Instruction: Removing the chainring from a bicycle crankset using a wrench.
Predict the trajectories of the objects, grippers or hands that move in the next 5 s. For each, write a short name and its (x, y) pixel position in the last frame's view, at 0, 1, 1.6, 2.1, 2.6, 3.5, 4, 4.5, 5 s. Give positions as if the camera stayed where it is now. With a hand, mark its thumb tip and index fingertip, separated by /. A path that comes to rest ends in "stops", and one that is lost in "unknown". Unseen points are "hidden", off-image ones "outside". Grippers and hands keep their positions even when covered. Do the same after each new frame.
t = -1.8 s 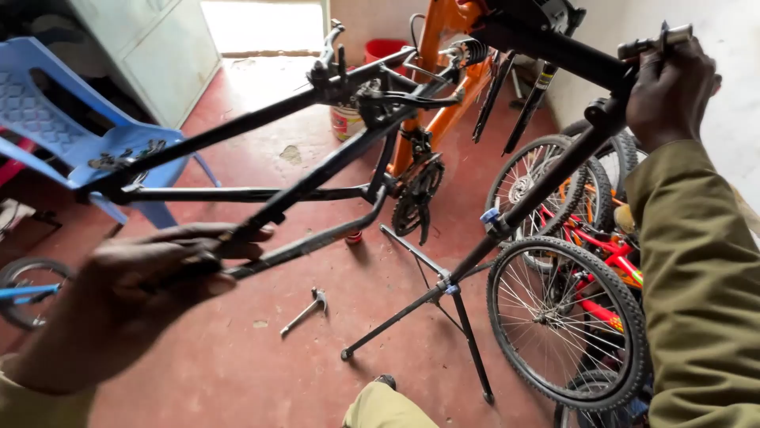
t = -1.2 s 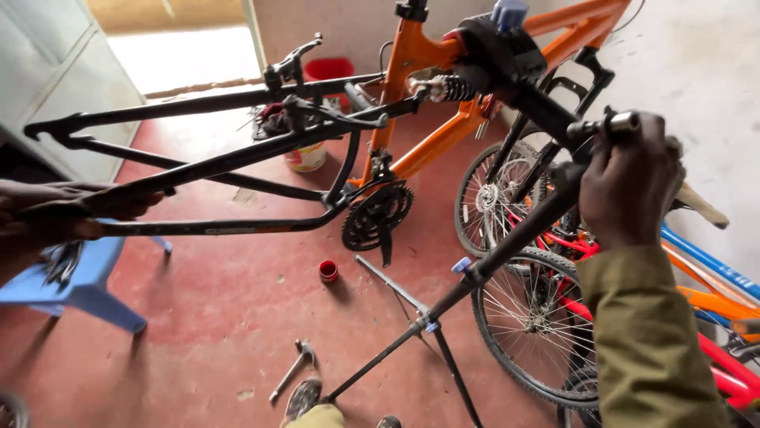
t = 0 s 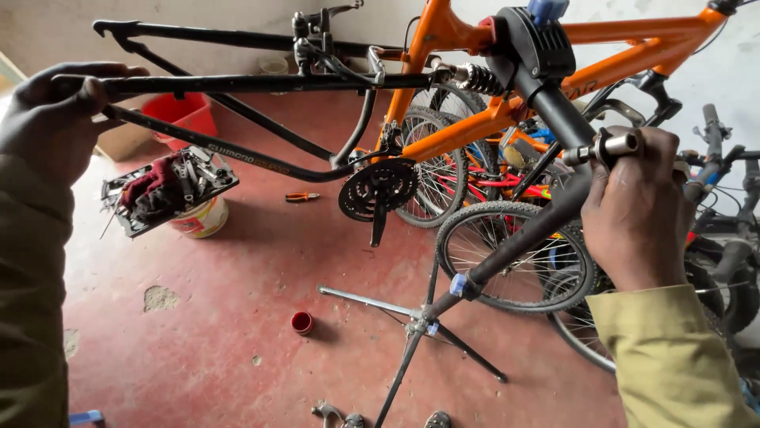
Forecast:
orange and black bicycle frame: (392, 89) (389, 91) (373, 84) (378, 76) (378, 72) (420, 151) (446, 173) (429, 155) (429, 155)
black bicycle repair stand: (505, 256) (472, 219) (385, 149) (385, 149) (467, 197) (474, 330) (478, 393) (498, 407) (498, 407)
crank puller socket wrench: (602, 149) (594, 154) (441, 211) (496, 226) (581, 215) (532, 344) (534, 408) (384, 278) (371, 267)
black crankset with chainrings: (379, 191) (370, 193) (364, 181) (371, 180) (369, 174) (376, 241) (397, 247) (389, 240) (387, 236)
left hand: (102, 84)/(118, 78) (339, 199)/(365, 204) (349, 187)/(359, 219) (340, 200)/(323, 237) (340, 185)/(314, 223) (333, 249)/(344, 250) (368, 245)/(343, 272) (358, 238)/(357, 277) (351, 232)/(327, 263)
right hand: (599, 171)/(605, 150) (595, 175)/(601, 146) (428, 196)/(432, 203) (501, 205)/(479, 212) (540, 197)/(579, 185) (520, 310)/(533, 319) (530, 369)/(585, 409) (366, 277)/(366, 290) (374, 262)/(365, 255)

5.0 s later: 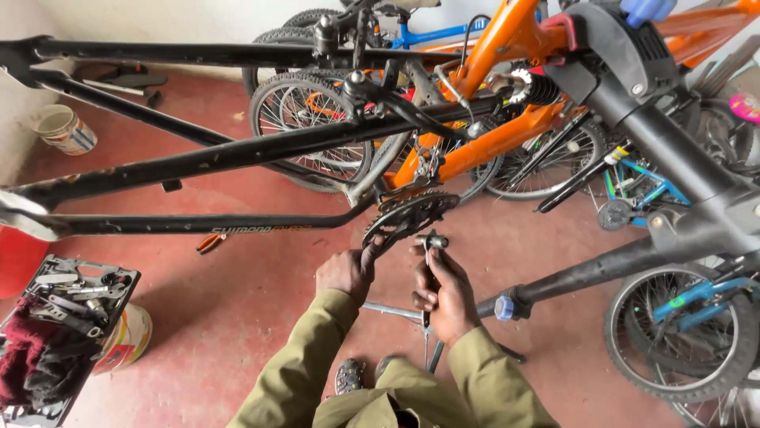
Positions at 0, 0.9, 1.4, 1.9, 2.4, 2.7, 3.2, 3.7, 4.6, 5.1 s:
orange and black bicycle frame: (427, 119) (428, 121) (421, 133) (430, 135) (421, 131) (430, 132) (438, 140) (430, 132) (432, 123) (431, 131)
crank puller socket wrench: (429, 256) (415, 245) (408, 244) (412, 246) (399, 243) (400, 240) (421, 246) (420, 242) (423, 244) (427, 251)
left hand: (377, 239)/(368, 282) (374, 243)/(359, 274) (368, 243)/(361, 272) (372, 255)/(357, 268) (369, 239)/(334, 281) (379, 248)/(347, 279) (377, 242)/(354, 253) (373, 252)/(354, 263) (381, 250)/(347, 273) (382, 257)/(355, 285)
right hand: (430, 250)/(412, 250) (411, 248)/(401, 248) (415, 235)/(391, 249) (390, 255)/(402, 253) (378, 248)/(410, 246) (378, 251)/(395, 246) (410, 259)/(384, 259) (416, 261)/(393, 254) (441, 223)/(411, 242) (425, 251)/(405, 248)

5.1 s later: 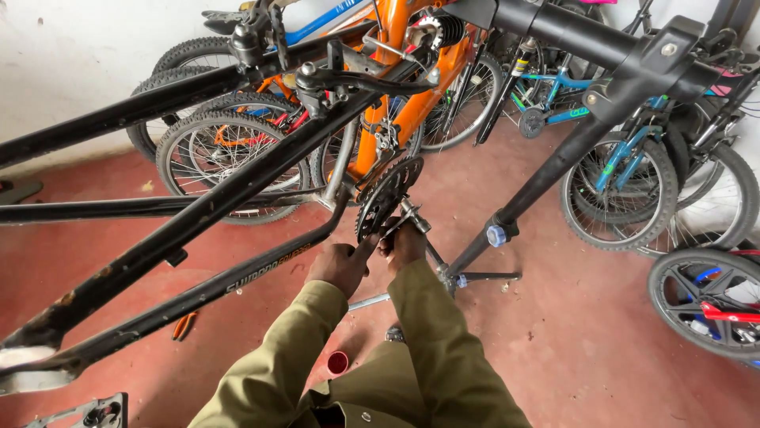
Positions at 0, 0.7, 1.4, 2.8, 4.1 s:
orange and black bicycle frame: (368, 101) (370, 94) (367, 88) stops
crank puller socket wrench: (407, 218) (399, 218) (402, 211) (391, 215) (393, 214)
left hand: (377, 238)/(365, 276) (371, 240)/(345, 246) (368, 259)/(364, 250) (333, 256)/(345, 259) (346, 259)/(343, 261)
right hand: (405, 218)/(387, 224) (394, 229)/(391, 221) (392, 213)/(396, 215) (392, 210)/(408, 192) (393, 209)/(402, 199)

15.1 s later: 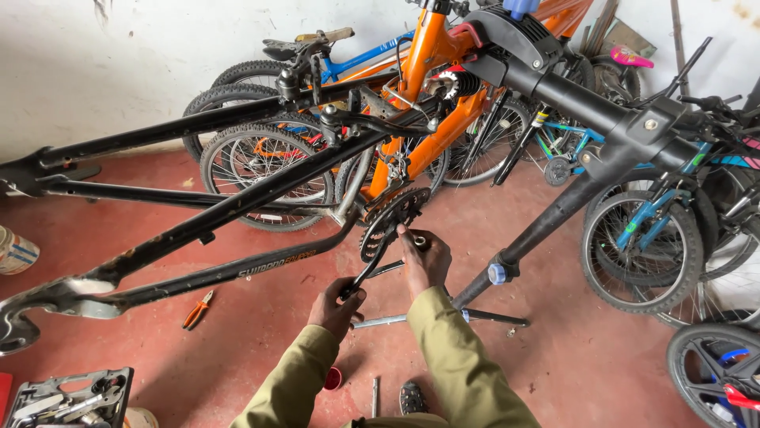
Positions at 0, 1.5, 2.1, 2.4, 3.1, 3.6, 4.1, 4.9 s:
crank puller socket wrench: (408, 254) (408, 259) (404, 264) (404, 265) (403, 265) (405, 265) (406, 265) (413, 270)
left hand: (364, 293)/(359, 284) (370, 292)/(361, 282) (361, 267)/(366, 273) (364, 270)/(365, 275) (361, 270)/(362, 277) (364, 273)/(364, 279) (365, 272)/(363, 276) (368, 280)/(365, 276)

